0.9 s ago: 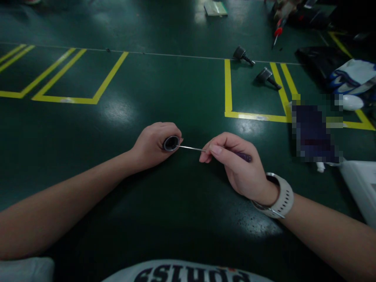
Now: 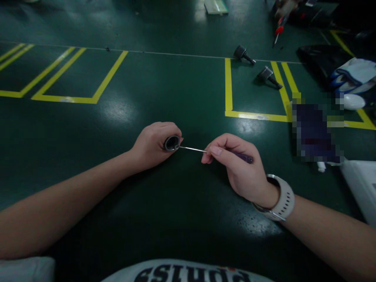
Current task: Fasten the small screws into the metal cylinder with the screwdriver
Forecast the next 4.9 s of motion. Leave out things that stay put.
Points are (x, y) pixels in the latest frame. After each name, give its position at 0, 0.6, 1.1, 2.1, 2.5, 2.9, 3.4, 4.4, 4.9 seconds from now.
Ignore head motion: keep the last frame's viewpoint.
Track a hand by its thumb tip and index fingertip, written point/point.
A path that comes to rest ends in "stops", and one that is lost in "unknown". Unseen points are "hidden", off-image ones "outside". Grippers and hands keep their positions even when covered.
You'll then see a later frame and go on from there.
purple-handled screwdriver: (217, 154) (213, 155) (206, 157) (210, 156) (209, 147) (210, 150) (208, 147) stops
right hand: (211, 149)/(208, 157) (208, 156)/(204, 157) (200, 159)/(191, 160) (203, 156)/(193, 159) (207, 147)/(198, 151) (206, 149)/(196, 154) (210, 144)/(202, 149) (205, 149)/(197, 149) (210, 144)/(202, 146)

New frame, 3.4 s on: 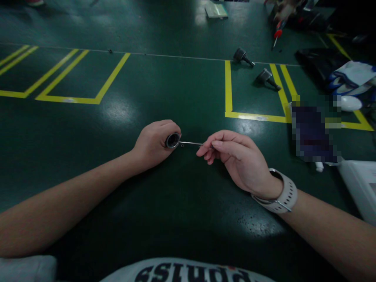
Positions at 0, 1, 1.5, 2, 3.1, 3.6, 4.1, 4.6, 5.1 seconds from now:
purple-handled screwdriver: (210, 146) (208, 148) (208, 146) (216, 147) (219, 147) (217, 135) (180, 140) (190, 175) (203, 180)
metal cylinder with shaft: (171, 139) (171, 141) (172, 141) (170, 138) (169, 148) (172, 154) (164, 144) (179, 173) (209, 131)
left hand: (178, 139)/(176, 141) (183, 138)/(177, 142) (177, 139)/(178, 142) (175, 135)/(176, 137) (184, 148)/(187, 145) (186, 170)/(181, 154) (167, 145)/(172, 130) (172, 158)/(179, 149) (181, 179)/(189, 177)
right hand: (212, 143)/(205, 147) (208, 147)/(200, 148) (212, 143)/(205, 145) (218, 144)/(213, 150) (216, 145)/(212, 152) (207, 139)/(200, 132) (164, 157)/(170, 139) (188, 191)/(180, 184) (202, 190)/(194, 188)

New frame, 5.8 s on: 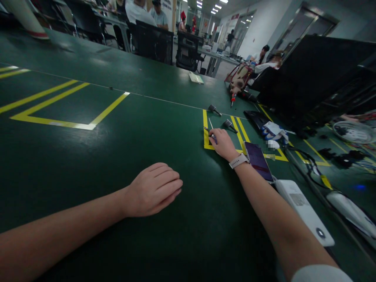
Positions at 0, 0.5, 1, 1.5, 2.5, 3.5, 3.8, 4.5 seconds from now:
purple-handled screwdriver: (213, 132) (234, 115) (235, 107) (176, 155) (184, 164) (186, 164) (187, 161) (187, 160)
metal cylinder with shaft: (229, 125) (230, 117) (228, 112) (159, 159) (155, 158) (155, 159) (157, 162) (158, 162)
left hand: (178, 188)/(183, 186) (177, 183)/(183, 181) (177, 179)/(183, 177) (171, 167)/(174, 145) (167, 158)/(159, 161) (167, 158)/(159, 163) (168, 160)/(161, 165) (168, 161)/(161, 165)
right hand: (210, 138)/(208, 135) (228, 119)/(227, 116) (228, 118)/(227, 112) (168, 170)/(166, 167) (172, 161)/(174, 165) (177, 160)/(175, 165) (177, 156)/(178, 164) (183, 155)/(184, 161)

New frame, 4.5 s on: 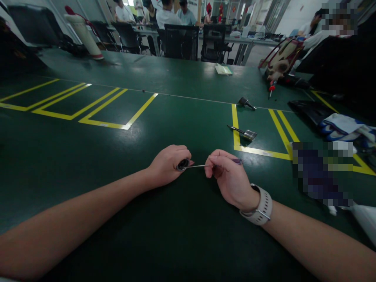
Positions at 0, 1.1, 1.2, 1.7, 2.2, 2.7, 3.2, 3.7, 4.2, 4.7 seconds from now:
purple-handled screwdriver: (215, 164) (213, 158) (207, 163) (216, 170) (198, 189) (212, 162) (214, 166) (212, 173) (214, 161) (215, 162)
metal cylinder with shaft: (182, 164) (179, 156) (177, 154) (176, 154) (181, 164) stops
left hand: (192, 162)/(186, 166) (187, 155)/(182, 157) (185, 153)/(180, 155) (183, 153)/(180, 156) (184, 162)/(183, 166) stops
right hand: (210, 157)/(212, 165) (205, 156)/(203, 156) (198, 163)/(195, 160) (206, 168)/(199, 169) (187, 191)/(183, 182) (206, 156)/(199, 163) (203, 162)/(194, 168) (201, 170)/(193, 175) (207, 156)/(198, 161) (207, 158)/(199, 163)

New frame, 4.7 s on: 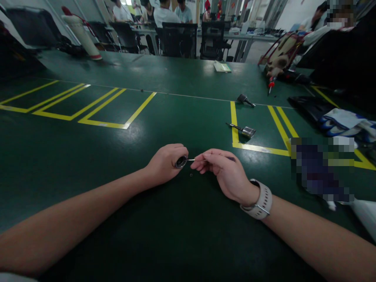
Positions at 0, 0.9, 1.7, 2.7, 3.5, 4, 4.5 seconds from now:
purple-handled screwdriver: (211, 159) (214, 158) (220, 158) (211, 167) (211, 160) (215, 158) (176, 213)
metal cylinder with shaft: (180, 161) (180, 160) (180, 161) (180, 162) (181, 164) (173, 151) (161, 139)
left hand: (183, 159)/(184, 163) (184, 159)/(183, 162) (187, 162)/(185, 163) (188, 161)/(185, 164) (183, 160)/(183, 165) (181, 151)/(177, 152) (174, 137)/(169, 139)
right hand: (203, 155)/(195, 160) (210, 152)/(204, 160) (214, 152)/(210, 163) (199, 164)/(194, 173) (203, 154)/(197, 162) (209, 152)/(202, 157) (170, 233)/(162, 212)

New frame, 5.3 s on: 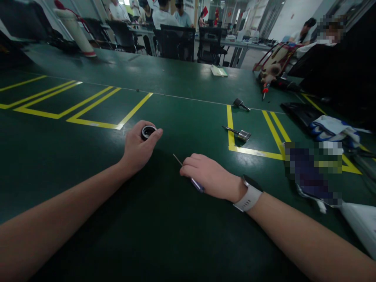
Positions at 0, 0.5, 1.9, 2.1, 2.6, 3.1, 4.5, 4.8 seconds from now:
purple-handled screwdriver: (189, 172) (208, 143) (211, 162) (211, 162) (206, 195) (200, 181) (211, 167) (210, 181)
metal cylinder with shaft: (148, 132) (184, 172) (174, 145) (177, 148) (179, 150) (179, 150) stops
small ring-shaped screw: (184, 173) (184, 173) (184, 173) (184, 173) (184, 173) (184, 173) (186, 181) hidden
left hand: (161, 131)/(157, 134) (194, 181)/(189, 172) (181, 149)/(180, 139) (184, 154)/(182, 142) (183, 156)/(182, 141) (183, 158)/(183, 143) stops
right hand: (190, 178)/(181, 177) (200, 145)/(195, 143) (200, 153)/(202, 173) (198, 154)/(201, 174) (187, 190)/(197, 199) (189, 181)/(183, 178) (196, 156)/(200, 176) (188, 171)/(199, 189)

